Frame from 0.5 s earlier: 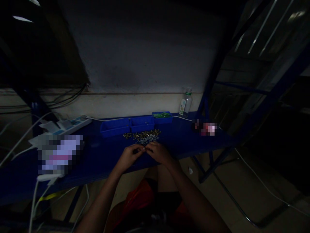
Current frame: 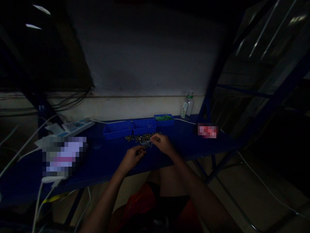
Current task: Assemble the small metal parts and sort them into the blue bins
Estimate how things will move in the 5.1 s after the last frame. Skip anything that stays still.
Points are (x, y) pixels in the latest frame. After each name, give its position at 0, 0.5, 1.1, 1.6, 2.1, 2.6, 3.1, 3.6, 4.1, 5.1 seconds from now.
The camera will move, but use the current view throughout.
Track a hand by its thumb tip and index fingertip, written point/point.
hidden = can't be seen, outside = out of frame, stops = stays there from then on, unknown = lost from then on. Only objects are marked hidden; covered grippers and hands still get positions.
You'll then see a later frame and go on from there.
right hand: (151, 139)/(150, 139) (158, 132)/(159, 130) (160, 142)/(160, 141) (160, 142)/(160, 143) (161, 143)/(159, 141) (158, 147)/(156, 146) (160, 146)/(156, 145) (161, 145)/(157, 144) (155, 150)/(151, 148) (149, 152)/(148, 152)

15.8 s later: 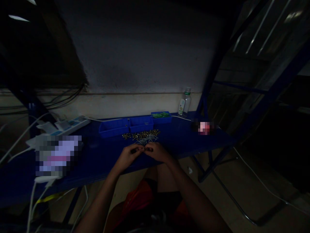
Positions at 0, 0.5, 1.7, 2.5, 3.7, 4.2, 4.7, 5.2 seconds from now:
small metal pin assembly: (144, 149) (144, 146) (144, 150) (145, 150) (143, 149) (143, 148) (141, 138) hidden
left hand: (143, 150)/(144, 149) (141, 151)/(143, 150) (143, 151)/(145, 151) (145, 151)/(145, 151) (141, 150)/(143, 150) (141, 149)/(142, 149) (140, 139)/(141, 139) (141, 132)/(140, 130)
right hand: (145, 152)/(145, 153) (147, 147)/(146, 148) (144, 153)/(146, 154) (145, 153)/(146, 154) (146, 152)/(145, 152) (146, 150)/(145, 150) (151, 142)/(149, 142) (149, 144)/(148, 141)

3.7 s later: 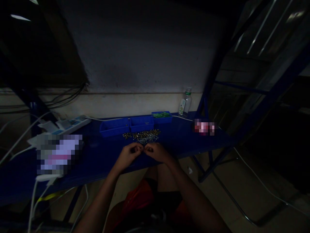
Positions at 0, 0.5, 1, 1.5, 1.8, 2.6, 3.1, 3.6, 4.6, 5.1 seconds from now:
small metal pin assembly: (144, 148) (143, 147) (142, 138) hidden hidden hidden hidden hidden hidden hidden
left hand: (142, 150)/(143, 149) (142, 149)/(143, 149) (140, 139)/(141, 139) (141, 131)/(141, 130) (141, 150)/(144, 150) (141, 150)/(143, 150) (141, 150)/(143, 149) (141, 150)/(144, 147) (142, 150)/(143, 149) (140, 149)/(140, 149)
right hand: (146, 151)/(145, 152) (147, 150)/(146, 150) (151, 141)/(150, 142) (150, 144)/(148, 141) (149, 144)/(148, 139) (151, 143)/(149, 144) (148, 145)/(147, 146) (148, 150)/(145, 150) stops

